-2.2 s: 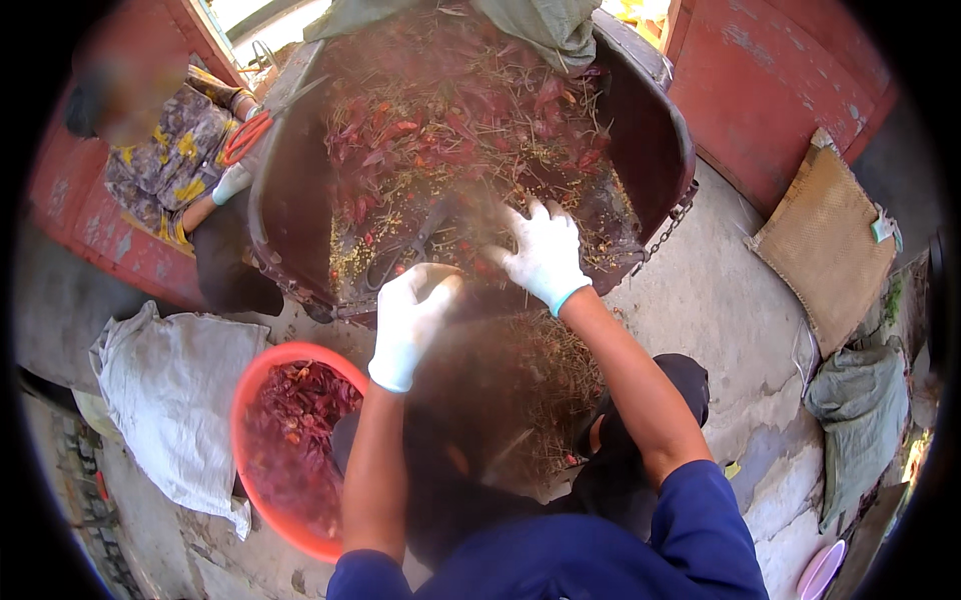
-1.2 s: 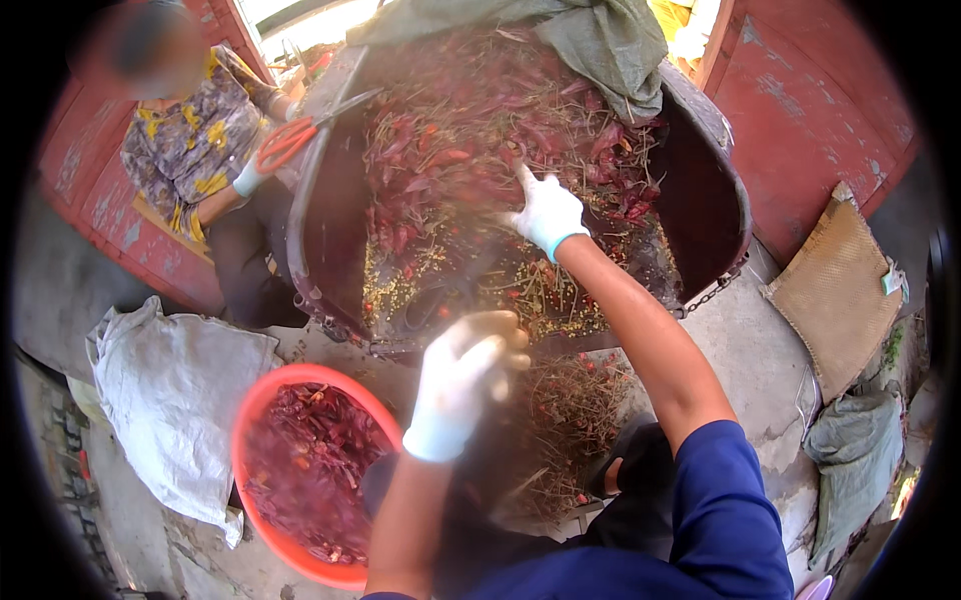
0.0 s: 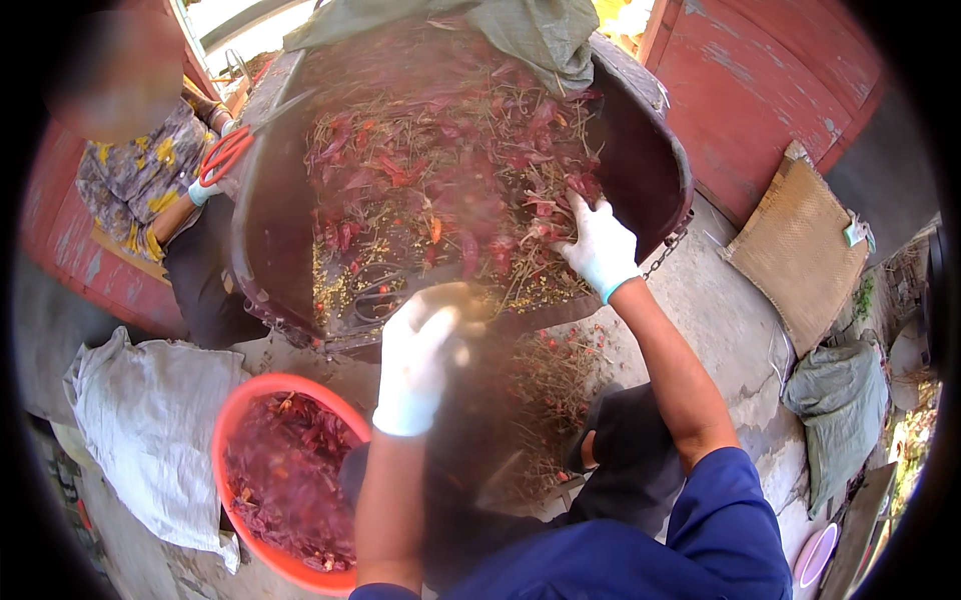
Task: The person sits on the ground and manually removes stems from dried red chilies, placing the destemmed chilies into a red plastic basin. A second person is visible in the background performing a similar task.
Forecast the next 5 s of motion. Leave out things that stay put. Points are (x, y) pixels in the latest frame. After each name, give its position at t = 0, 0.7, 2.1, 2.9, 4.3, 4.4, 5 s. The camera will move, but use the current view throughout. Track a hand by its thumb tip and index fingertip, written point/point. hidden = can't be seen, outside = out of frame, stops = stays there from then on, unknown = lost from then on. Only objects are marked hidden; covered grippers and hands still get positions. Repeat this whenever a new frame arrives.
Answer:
bunch of dried red chilies: hidden (548, 115) (447, 209) (446, 237) stops
left hand: (453, 309)/(461, 290) (445, 330)/(450, 314) (438, 317)/(445, 297) (422, 304)/(432, 286) (462, 329)/(465, 337) (442, 324)/(450, 331) (429, 317)/(454, 305)
right hand: (561, 238)/(577, 192) (531, 131)/(567, 123) (489, 203)/(489, 185) (556, 227)/(547, 213) (557, 295)/(555, 273) (587, 275)/(583, 254) (551, 308)/(545, 283)

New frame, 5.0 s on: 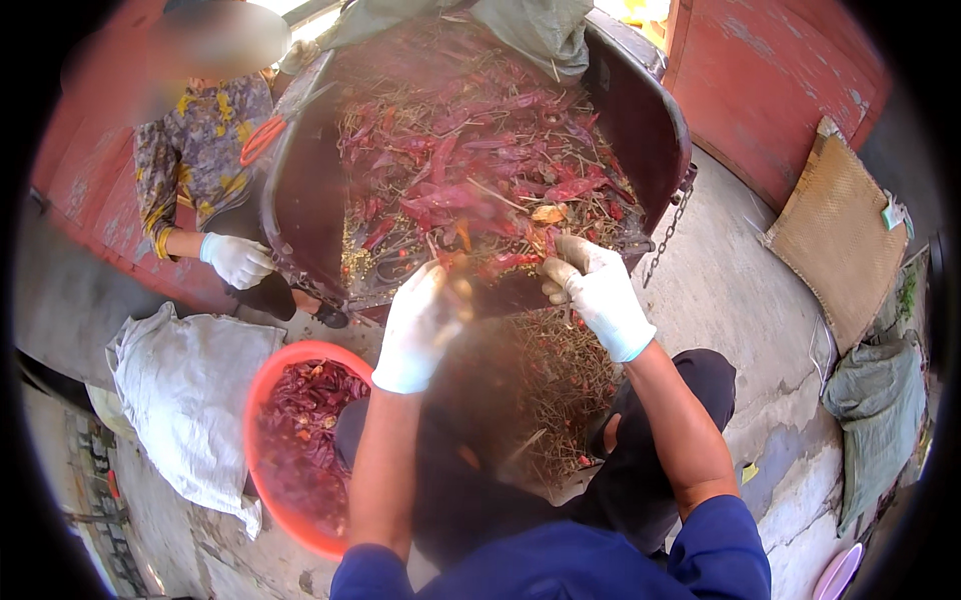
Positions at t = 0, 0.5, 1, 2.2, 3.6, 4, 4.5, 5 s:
small dried red chili: (518, 261) (514, 271) (514, 272) (516, 313) (500, 296) (341, 327) hidden hidden
left hand: (431, 266)/(458, 259) (424, 268)/(446, 256) (476, 284)/(475, 259) (520, 330)/(512, 309) (473, 284)/(487, 274) (324, 330)/(328, 313) (353, 282)/(352, 277) (456, 209)/(445, 194)
right hand: (550, 261)/(550, 243) (544, 267)/(540, 245) (533, 280)/(531, 262) (513, 318)/(524, 311) (500, 317)/(507, 306) (511, 350)/(515, 342) (498, 343)/(503, 337) (498, 327)/(509, 325)

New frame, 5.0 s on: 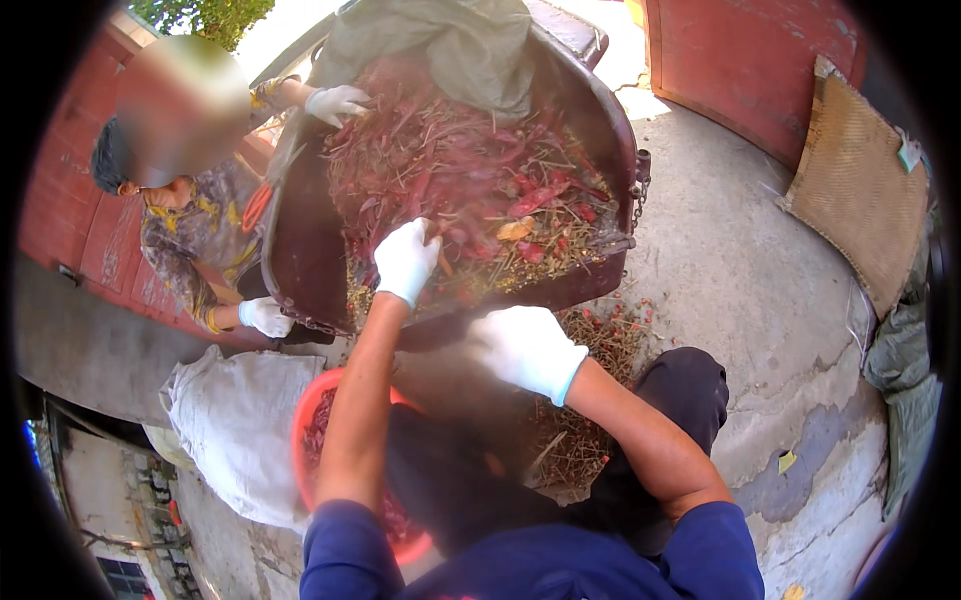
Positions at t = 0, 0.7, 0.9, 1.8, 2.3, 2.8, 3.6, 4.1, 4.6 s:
long-stemmed dried red chili: (440, 234) (483, 314) (486, 327) (494, 370) (497, 389) (468, 366) (450, 369) (494, 386) (499, 361)
left hand: (438, 236)/(427, 222) (466, 333)/(464, 322) (448, 342)/(447, 330) (477, 354)/(467, 333) (443, 350)/(449, 339) (446, 357)/(441, 343) (407, 341)/(427, 341) (441, 359)/(443, 356) (383, 325)/(422, 312)
right hand: (470, 350)/(485, 345) (472, 299)/(471, 293) (481, 282)/(467, 282) (465, 334)/(474, 325) (466, 372)/(468, 365) (455, 376)/(473, 360) (444, 385)/(450, 386) (501, 393)/(505, 385) (461, 337)/(462, 342)

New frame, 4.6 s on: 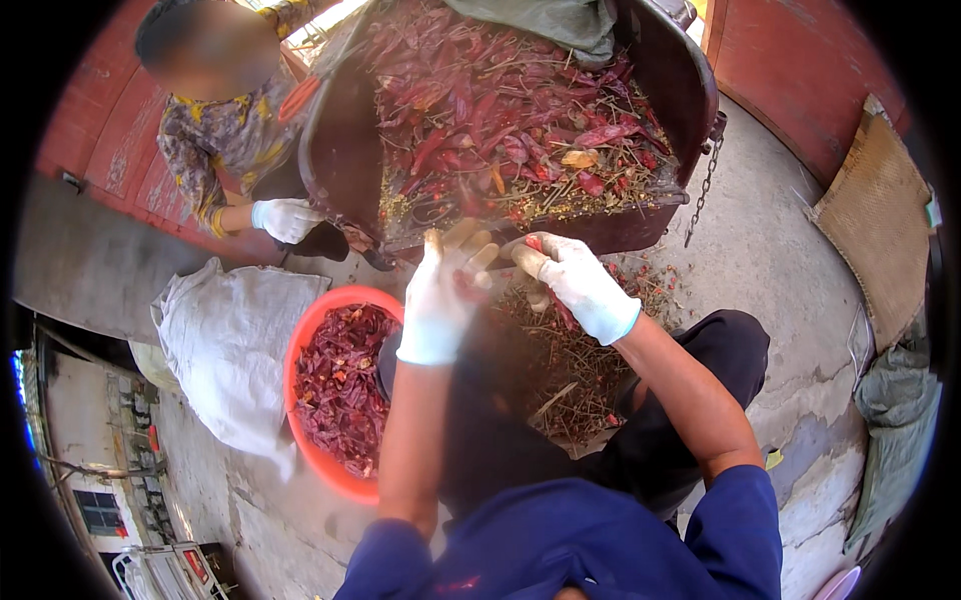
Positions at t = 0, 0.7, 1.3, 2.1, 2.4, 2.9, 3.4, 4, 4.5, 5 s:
long-stemmed dried red chili: (550, 285) (547, 289) (546, 252) (539, 257) (544, 253) (563, 223) (587, 211) (574, 227) (562, 225) (558, 239)
dried red chili: hidden hidden hidden hidden (473, 176) (460, 154) (543, 225) hidden hidden hidden
dried red chili: hidden hidden hidden hidden hidden hidden hidden (502, 148) (538, 217) (535, 239)
left hand: (427, 231)/(468, 225) (462, 202)/(442, 197) (504, 236)/(512, 242) (502, 239)/(505, 228) (488, 187)/(473, 174) (451, 171)/(455, 174) (516, 218)/(517, 210) (492, 162)/(491, 146) (510, 222)/(512, 201) (516, 215)/(525, 207)
right hand: (516, 253)/(510, 261) (529, 253)/(513, 254) (536, 238)/(508, 204) (511, 268)/(515, 270) (518, 262)/(516, 269) (539, 220)/(526, 229) (553, 205)/(553, 204) (550, 228)/(542, 217) (535, 230)/(535, 199) (522, 256)/(516, 250)

